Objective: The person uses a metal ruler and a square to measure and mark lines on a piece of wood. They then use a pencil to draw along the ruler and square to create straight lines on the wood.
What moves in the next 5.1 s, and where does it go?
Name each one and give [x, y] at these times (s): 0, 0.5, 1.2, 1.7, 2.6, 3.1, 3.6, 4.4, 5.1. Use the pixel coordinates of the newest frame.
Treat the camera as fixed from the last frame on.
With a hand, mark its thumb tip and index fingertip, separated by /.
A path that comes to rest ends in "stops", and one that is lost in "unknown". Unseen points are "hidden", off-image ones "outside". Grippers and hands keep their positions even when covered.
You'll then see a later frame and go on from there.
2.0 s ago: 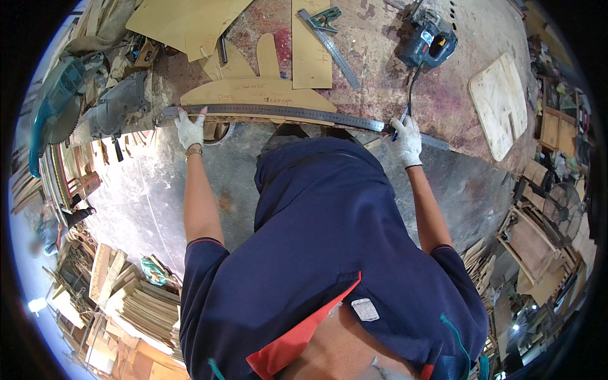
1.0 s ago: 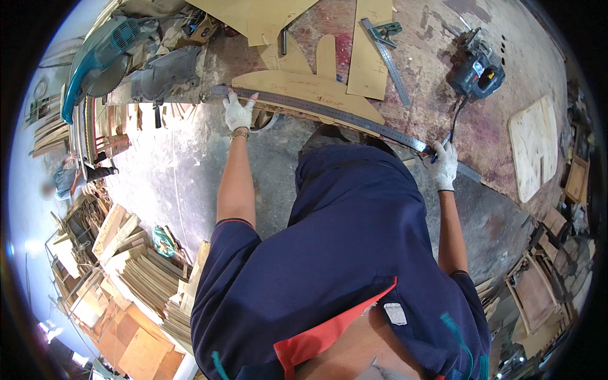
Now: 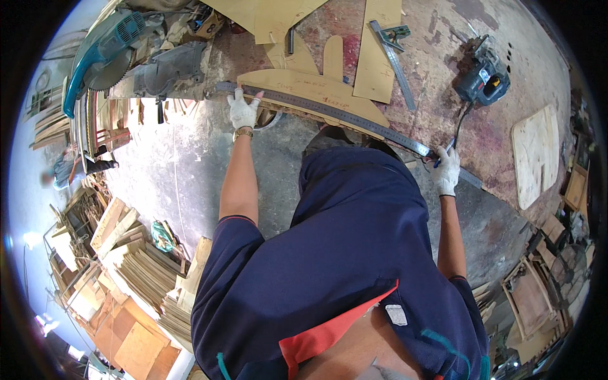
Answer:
long steel ruler: [351, 118] [351, 118] [357, 122] [357, 122] [353, 120] [316, 106] [310, 105] [319, 105] [352, 116]
blue and silver pen: [444, 154] [444, 154] [442, 155] [441, 155] [442, 145] [290, 75] [255, 76] [279, 81] [359, 102]
left hand: [263, 93]/[238, 83] [263, 93]/[239, 84] [260, 94]/[238, 84] [261, 94]/[237, 86] [264, 94]/[236, 89] [274, 95]/[241, 88] [276, 97]/[245, 89] [271, 97]/[242, 87] [269, 92]/[236, 85]
right hand: [430, 161]/[438, 150] [433, 162]/[439, 150] [427, 161]/[436, 150] [427, 161]/[437, 150] [426, 147]/[437, 136] [286, 80]/[286, 77] [252, 80]/[251, 77] [278, 86]/[277, 83] [355, 109]/[353, 106]

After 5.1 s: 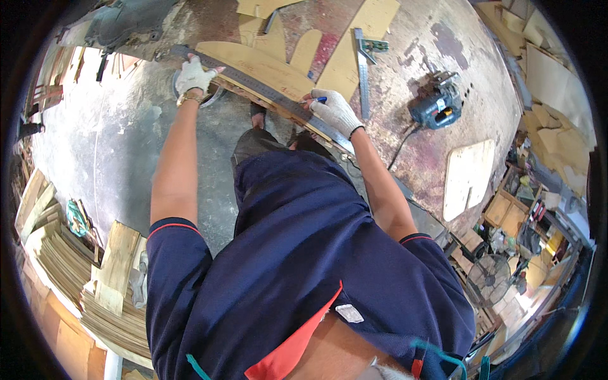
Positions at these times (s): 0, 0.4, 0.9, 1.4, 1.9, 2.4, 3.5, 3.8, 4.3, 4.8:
long steel ruler: [298, 111] [306, 115] [310, 117] [306, 117] [319, 132] [321, 128] [315, 130] stops
blue and silver pen: [315, 100] [340, 115] [357, 126] [348, 140] [373, 174] [371, 165] [367, 168] [366, 166] [370, 159] [371, 153]
left hand: [222, 68]/[189, 53] [219, 66]/[188, 50] [217, 65]/[187, 51] [217, 65]/[186, 52] [183, 79]/[182, 75] [206, 62]/[192, 56] [210, 65]/[191, 57] [209, 64]/[191, 57] [206, 60]/[186, 52] [202, 58]/[184, 52]
right hand: [310, 105]/[308, 101] [336, 119]/[332, 115] [354, 130]/[349, 129] [346, 153]/[351, 139] [372, 180]/[376, 169] [367, 169]/[375, 163] [363, 172]/[371, 166] [362, 171]/[370, 164] [364, 160]/[370, 160] [362, 156]/[373, 164]

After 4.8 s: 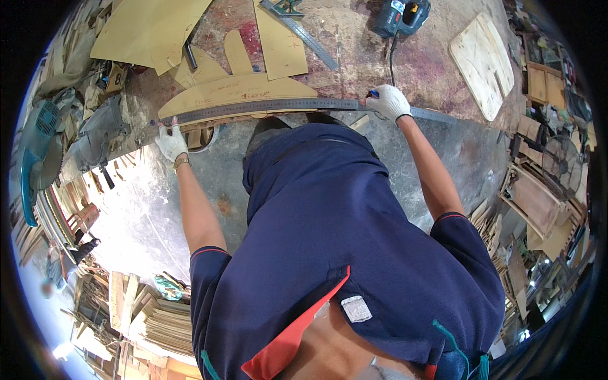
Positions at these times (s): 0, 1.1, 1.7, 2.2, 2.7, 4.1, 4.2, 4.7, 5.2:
long steel ruler: [302, 104] [301, 102] [309, 102] [305, 98] outside [354, 15] stops
blue and silver pen: [371, 94] [374, 89] [376, 90] [387, 97] [412, 81] [309, 85] [307, 85] [311, 88] [306, 93]
small blue pen cap: hidden hidden hidden hidden [232, 148] [276, 117] [277, 115] [280, 111] [290, 116]
left hand: [175, 117]/[159, 122] [178, 119]/[162, 125] [180, 115]/[164, 121] [173, 142]/[168, 147] [217, 144]/[219, 137] [286, 121]/[284, 119] [284, 122]/[280, 120] [286, 117]/[286, 103] [299, 119]/[296, 125]
right hand: [363, 103]/[380, 102] [366, 97]/[383, 98] [366, 98]/[385, 100] [370, 103]/[390, 106] [394, 73]/[402, 86] [321, 64]/[311, 79] [318, 65]/[309, 79] [312, 74]/[309, 86] [307, 77]/[303, 91]

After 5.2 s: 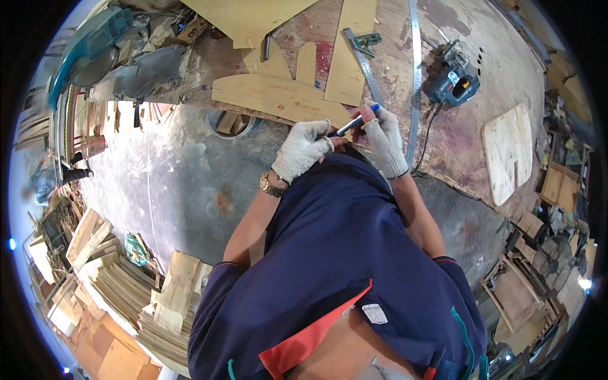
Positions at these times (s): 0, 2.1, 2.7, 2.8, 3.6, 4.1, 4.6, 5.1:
curved tan template with red writing: [283, 100] [283, 100] [283, 101] [283, 101] [314, 83] [302, 80] [291, 76] [291, 77]
combination square with green head: [363, 62] [363, 62] [363, 62] [363, 62] [363, 62] [367, 55] [396, 63] [395, 65]
left hand: [342, 140]/[337, 145] [357, 138]/[356, 129] [267, 115]/[270, 114] [264, 116]/[267, 116] [254, 116]/[239, 116] [232, 114]/[230, 116] [231, 120]/[225, 117] [295, 118]/[302, 121]

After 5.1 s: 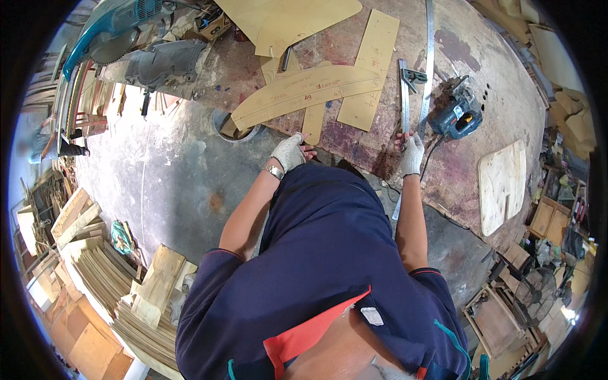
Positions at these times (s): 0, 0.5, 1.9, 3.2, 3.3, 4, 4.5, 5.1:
narrow tan template with rounded ends: [314, 113] [336, 128] [335, 108] stops
combination square with green head: [406, 94] [406, 93] [405, 93] [403, 95] [404, 96] [402, 94] [402, 98] [402, 110]
left hand: [302, 132]/[307, 136] [325, 166]/[327, 163] [301, 122]/[294, 111] [307, 125]/[296, 116] [307, 125]/[296, 116] [303, 126]/[294, 120] [311, 162]/[304, 148] [288, 268]/[275, 258]
right hand: [407, 132]/[405, 129] [406, 132]/[404, 129] [406, 132]/[404, 129] [405, 135]/[404, 131] [405, 135]/[404, 130] [404, 131]/[401, 135] [381, 139]/[383, 148] [385, 143]/[390, 155]

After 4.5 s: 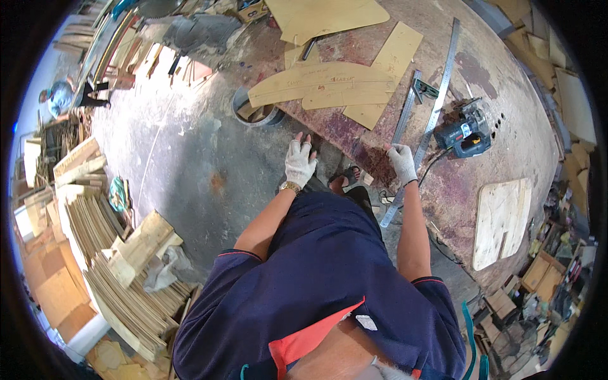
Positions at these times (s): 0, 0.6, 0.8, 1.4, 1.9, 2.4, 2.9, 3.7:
left hand: [312, 152]/[308, 137] [265, 253]/[254, 238] [262, 303]/[256, 288] [266, 317]/[267, 302] [268, 311]/[266, 303] [269, 309]/[265, 303] [273, 304]/[272, 296] [282, 307]/[281, 299]
right hand: [385, 144]/[385, 155] [388, 150]/[391, 163] [391, 144]/[393, 157] [389, 137]/[386, 152] [391, 140]/[387, 151] [391, 139]/[387, 151] [398, 137]/[396, 144] [398, 129]/[396, 144]

